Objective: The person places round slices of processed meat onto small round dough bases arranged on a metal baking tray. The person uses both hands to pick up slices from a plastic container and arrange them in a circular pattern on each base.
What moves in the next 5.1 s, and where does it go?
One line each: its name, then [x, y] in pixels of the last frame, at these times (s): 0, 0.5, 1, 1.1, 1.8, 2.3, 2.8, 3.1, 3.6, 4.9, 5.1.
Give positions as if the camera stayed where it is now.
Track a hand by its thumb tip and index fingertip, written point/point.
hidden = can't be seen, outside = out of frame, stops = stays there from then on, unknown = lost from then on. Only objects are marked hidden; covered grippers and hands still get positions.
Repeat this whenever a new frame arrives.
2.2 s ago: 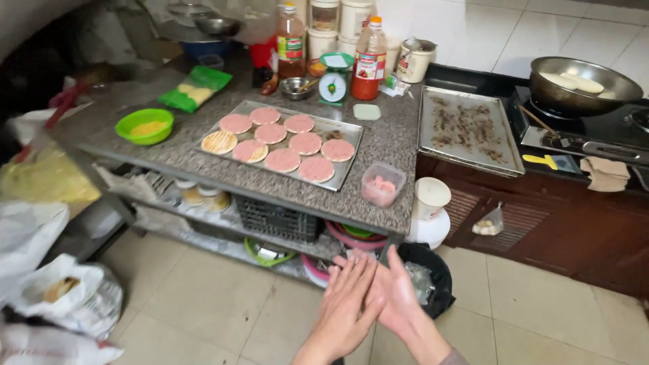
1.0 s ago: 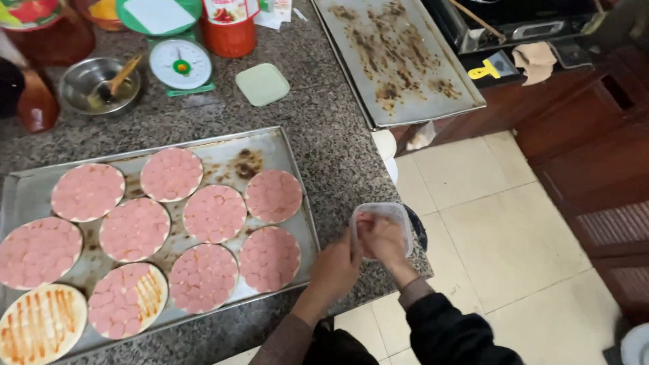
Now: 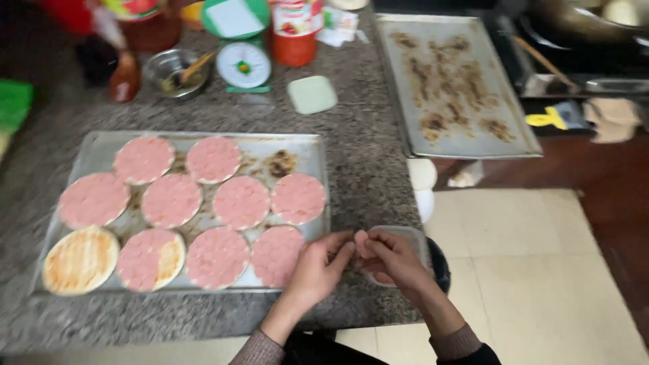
first handful of pink meat slices: [364, 243] [209, 264] [200, 253] [208, 250] [206, 246] [196, 242] [177, 255] [189, 255] [182, 262] [202, 251] [204, 252]
left hand: [352, 244]/[359, 238] [191, 262]/[189, 263] [131, 244]/[139, 243] [152, 244]/[158, 247] [173, 242]/[169, 246] [170, 239]/[167, 240] [153, 241]/[155, 254] [142, 257]/[145, 250] [151, 266]/[153, 261] [167, 252]/[165, 257] [168, 251]/[164, 254]
right hand: [365, 241]/[358, 241] [214, 263]/[215, 262] [191, 246]/[200, 248] [198, 244]/[204, 246] [199, 240]/[203, 248] [191, 234]/[189, 244] [175, 247]/[178, 253] [185, 248]/[190, 256] [176, 258]/[183, 264] [193, 249]/[198, 241] [200, 248]/[203, 247]

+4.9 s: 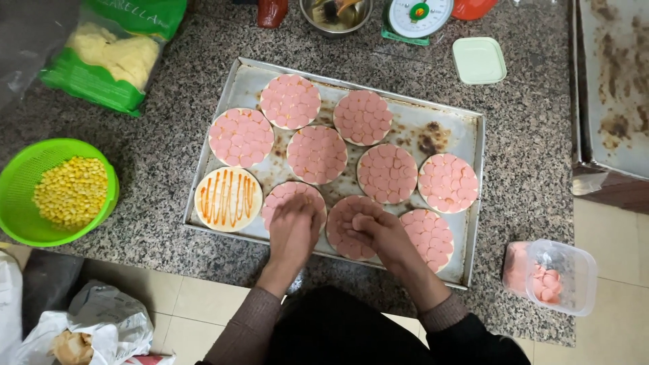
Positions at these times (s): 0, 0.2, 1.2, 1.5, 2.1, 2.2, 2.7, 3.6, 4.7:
first handful of pink meat slices: [360, 223] [357, 223] [351, 220] [349, 223] [342, 226] [334, 233] [342, 231] [333, 229] [340, 220]
left hand: [322, 214]/[316, 217] [320, 212]/[313, 213] [306, 221]/[304, 220] [316, 226]/[310, 228] [321, 226]/[311, 224] [327, 229]/[322, 225] [305, 238]/[304, 235] [327, 233]/[331, 222] [302, 207]/[297, 209]
right hand: [357, 220]/[351, 209] [357, 219]/[351, 215] [351, 219]/[350, 217] [349, 224]/[346, 221] [340, 225]/[341, 223] [333, 229]/[335, 226] [338, 228]/[333, 220] [344, 210]/[328, 224] [339, 214]/[335, 209]

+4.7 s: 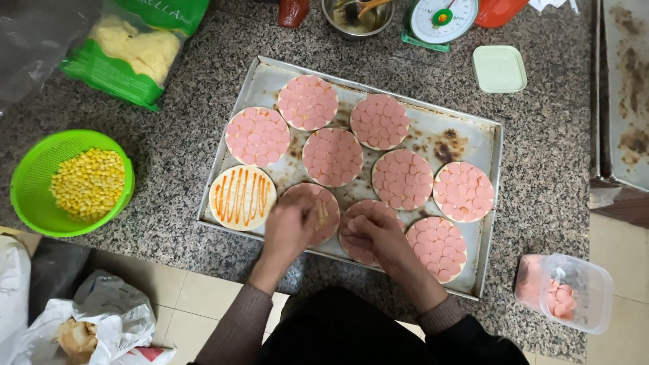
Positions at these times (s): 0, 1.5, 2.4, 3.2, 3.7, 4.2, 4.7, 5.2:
first handful of pink meat slices: [354, 225] [357, 217] [340, 236] [350, 231] [320, 228] hidden hidden hidden
round pink meat slice: hidden hidden hidden hidden [317, 226] [211, 183] [244, 169] [245, 169]
left hand: [317, 210]/[311, 211] [322, 218]/[320, 221] [332, 233]/[329, 225] [317, 220]/[310, 220] [317, 230]/[310, 226] [220, 178]/[222, 179] [247, 168]/[241, 173] [243, 163]/[233, 168]
right hand: [354, 218]/[348, 213] [359, 217]/[357, 218] [335, 233]/[332, 230] [347, 227]/[348, 227] [318, 226]/[314, 223] [271, 196]/[268, 193] [276, 194]/[273, 197] [279, 194]/[275, 198]

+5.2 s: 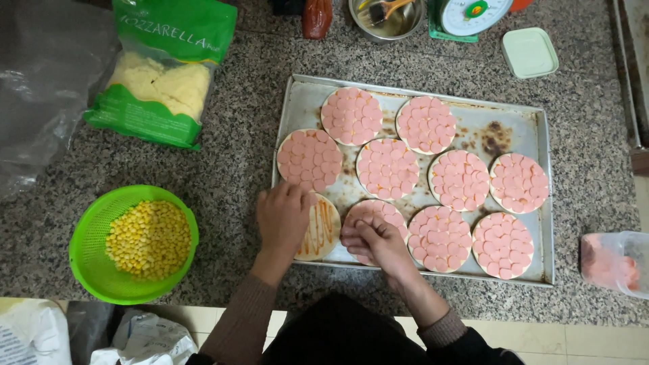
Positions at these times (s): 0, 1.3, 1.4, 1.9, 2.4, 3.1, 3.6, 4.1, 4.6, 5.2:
second handful of pink meat slices: hidden [621, 260] [622, 257] [648, 249] outside [507, 233] [351, 238] [351, 234] [358, 231] [345, 235]
left hand: [310, 193]/[299, 199] [523, 257]/[521, 243] [516, 258]/[513, 245] [513, 261]/[507, 252] [516, 272]/[514, 260] [511, 257]/[503, 244] [335, 229]/[337, 232] [295, 219]/[290, 221] [314, 212]/[305, 220] [332, 223]/[325, 225]
right hand: [358, 222]/[351, 225] [618, 272]/[608, 238] [619, 271]/[609, 243] [648, 257]/[634, 247] [646, 249]/[645, 248] [504, 237]/[503, 237] [347, 236]/[349, 241] [349, 228]/[351, 235] [355, 222]/[357, 231] [338, 226]/[344, 236]

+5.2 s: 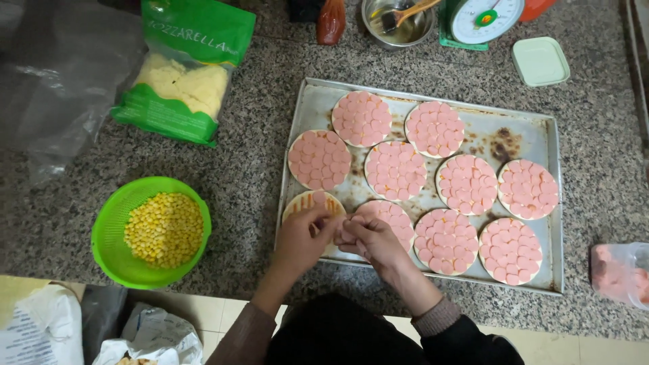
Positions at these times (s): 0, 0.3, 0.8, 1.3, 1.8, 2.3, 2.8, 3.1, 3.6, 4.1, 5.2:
second handful of pink meat slices: [349, 229] [343, 231] [350, 228] [351, 228] [344, 229] [346, 237] [353, 236] [354, 236] [345, 238] [349, 240] [332, 218]
left hand: [336, 216]/[330, 218] [332, 222]/[328, 222] [323, 221]/[318, 226] [318, 218]/[310, 226] [337, 227]/[334, 230] [330, 232]/[332, 234] [322, 234]/[318, 234] [317, 231]/[315, 237] [329, 231]/[319, 239] [307, 240]/[304, 244] [324, 217]/[319, 218]
right hand: [343, 220]/[348, 230] [335, 224]/[338, 230] [345, 226]/[344, 224] [351, 223]/[349, 223] [341, 229]/[338, 225] [338, 235]/[339, 242] [351, 231]/[349, 236] [352, 232]/[352, 236] [352, 229]/[344, 235] [349, 233]/[343, 235] [333, 213]/[329, 217]

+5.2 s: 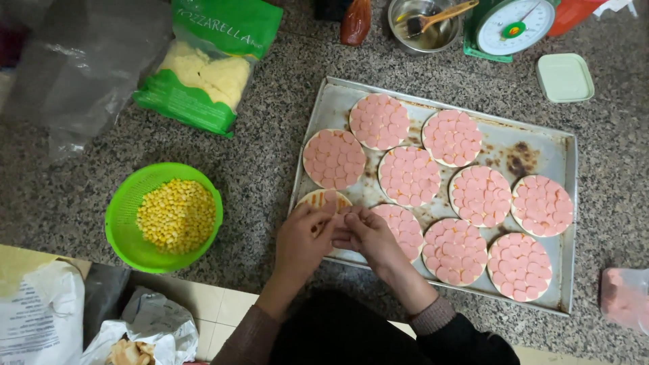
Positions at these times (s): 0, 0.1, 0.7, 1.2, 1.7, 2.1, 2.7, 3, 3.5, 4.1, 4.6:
second handful of pink meat slices: [344, 219] [344, 216] [356, 210] [354, 212] [340, 212] [344, 214] [342, 214] [331, 222] [347, 238] [351, 243] hidden
left hand: [336, 217]/[331, 217] [325, 209]/[320, 211] [319, 192]/[312, 194] [319, 187]/[310, 189] [331, 206]/[330, 204] [310, 199]/[306, 204] [305, 197]/[300, 200] [324, 215]/[323, 210] [301, 206]/[295, 211] [298, 208]/[290, 218] [342, 239]/[337, 233]
right hand: [345, 214]/[341, 217] [346, 210]/[343, 214] [355, 206]/[354, 207] [351, 211]/[346, 202] [342, 208]/[337, 209] [344, 212]/[340, 209] [344, 210]/[339, 209] [332, 214]/[325, 215] [339, 216]/[327, 217] [345, 212]/[330, 217] [358, 196]/[340, 196]

